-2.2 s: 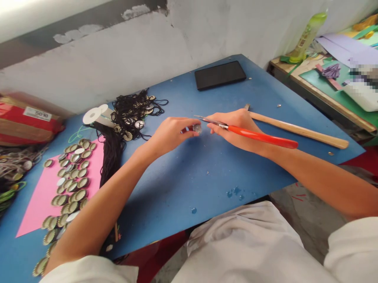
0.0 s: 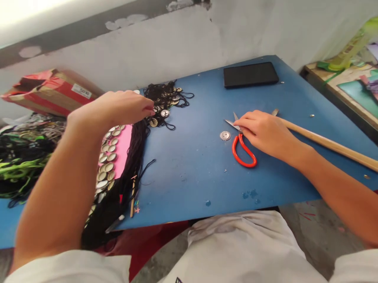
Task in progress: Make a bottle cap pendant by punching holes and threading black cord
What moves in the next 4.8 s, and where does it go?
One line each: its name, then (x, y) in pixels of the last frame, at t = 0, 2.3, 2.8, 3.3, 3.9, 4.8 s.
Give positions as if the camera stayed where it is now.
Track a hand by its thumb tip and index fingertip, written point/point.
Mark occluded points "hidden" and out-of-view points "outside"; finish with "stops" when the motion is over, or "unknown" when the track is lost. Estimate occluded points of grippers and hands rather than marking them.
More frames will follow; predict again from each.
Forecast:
punched metal bottle cap: (225, 135) (225, 135) (225, 135) (225, 135) (225, 135) (215, 142)
length of black cord: hidden hidden (246, 169) (248, 158) (258, 168) (253, 159)

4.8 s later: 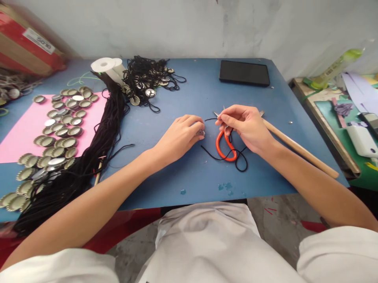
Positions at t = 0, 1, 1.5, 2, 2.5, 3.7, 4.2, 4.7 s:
scissors with red and yellow handles: (230, 130) (230, 130) (230, 130) (230, 130) (230, 130) (234, 131) (227, 116) hidden
punched metal bottle cap: (201, 133) (208, 133) (206, 133) (207, 136) (208, 134) (199, 121) stops
length of black cord: (235, 153) (234, 152) (235, 152) (236, 159) (236, 159) (234, 151) (243, 141) (239, 143)
left hand: (203, 135)/(203, 133) (215, 138)/(217, 127) (206, 133)/(209, 125) (204, 137)/(211, 124) (205, 134)/(208, 135) (195, 121)/(197, 120) stops
right hand: (218, 116)/(219, 118) (215, 122)/(213, 120) (216, 123)/(211, 119) (208, 134)/(212, 136) (210, 133)/(213, 137) (247, 126)/(238, 125) (244, 107)/(232, 107) unknown

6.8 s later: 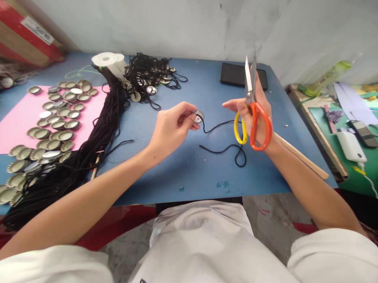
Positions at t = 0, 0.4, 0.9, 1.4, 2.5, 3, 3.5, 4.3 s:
scissors with red and yellow handles: hidden (254, 104) (252, 106) (238, 120) (232, 132) stops
punched metal bottle cap: (198, 117) (198, 117) (198, 117) (199, 117) (202, 121) (202, 122) (203, 122) (205, 123)
length of black cord: (235, 145) (235, 145) (236, 146) (236, 150) (216, 148) (239, 162) stops
left hand: (196, 117)/(196, 117) (194, 117)/(197, 117) (195, 116)/(196, 116) (197, 117)/(197, 115) (198, 121)/(201, 119) (198, 122)/(201, 120) (199, 122)/(203, 120) (200, 124)/(207, 122)

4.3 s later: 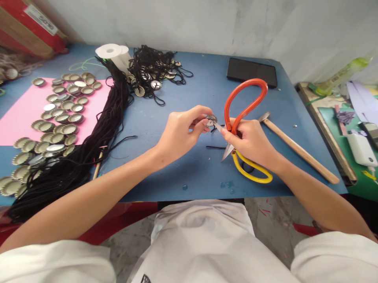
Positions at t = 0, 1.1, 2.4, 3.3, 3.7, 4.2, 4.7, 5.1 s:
scissors with red and yellow handles: (236, 132) (235, 133) (235, 132) (235, 133) (236, 133) (237, 134) (242, 130) (263, 122)
length of black cord: (245, 164) (244, 164) (243, 164) (243, 164) (244, 164) (244, 164) (245, 159) (247, 149)
left hand: (206, 122)/(213, 120) (207, 123)/(210, 119) (205, 124)/(213, 120) (204, 122)/(211, 118) (203, 121)/(215, 120) (208, 122)/(212, 123) (198, 120)/(204, 120) (201, 125)/(205, 125)
right hand: (220, 130)/(230, 141) (220, 130)/(229, 141) (220, 132)/(230, 141) (220, 131)/(230, 141) (220, 131)/(229, 141) (221, 132)/(231, 141) (224, 128)/(235, 137) (244, 119)/(262, 125)

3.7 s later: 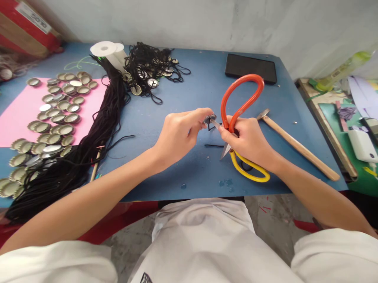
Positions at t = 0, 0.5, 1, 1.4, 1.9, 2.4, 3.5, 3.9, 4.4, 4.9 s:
scissors with red and yellow handles: (234, 130) (235, 131) (241, 128) (262, 119) (260, 125) stops
punched metal bottle cap: (210, 119) (209, 119) (202, 116) (204, 121) (207, 125) (219, 132) (228, 121) (222, 130) (223, 122) (219, 139)
length of black cord: (243, 162) (243, 162) (244, 157) (245, 147) (246, 146) (245, 153) (217, 123) (229, 141) (229, 141) (231, 148)
left hand: (200, 119)/(213, 118) (206, 120)/(211, 121) (196, 118)/(202, 118) (199, 123)/(203, 123) (201, 126)/(206, 128) (207, 126)/(208, 131) unknown
right hand: (218, 128)/(228, 139) (219, 129)/(229, 139) (222, 126)/(234, 135) (243, 117)/(261, 122) (244, 105)/(245, 109) (215, 131)/(215, 129) (230, 119)/(220, 119) (224, 130)/(214, 129) (221, 123)/(219, 120) (217, 137)/(205, 131)

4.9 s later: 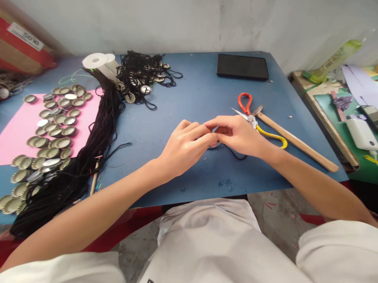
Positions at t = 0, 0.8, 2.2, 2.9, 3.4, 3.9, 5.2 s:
punched metal bottle cap: (214, 140) (211, 132) (206, 130) (204, 137) (206, 139) (207, 139) (209, 129)
left hand: (209, 136)/(214, 143) (206, 132)/(206, 136) (207, 136)/(207, 123) (204, 139)/(208, 122) (210, 143)/(210, 122) (209, 138)/(209, 122) (204, 136)/(211, 119)
right hand: (211, 138)/(200, 133) (210, 135)/(202, 130) (209, 132)/(208, 130) (205, 139)/(210, 135) (207, 143)/(210, 138) (209, 142)/(211, 136) (212, 130)/(210, 122)

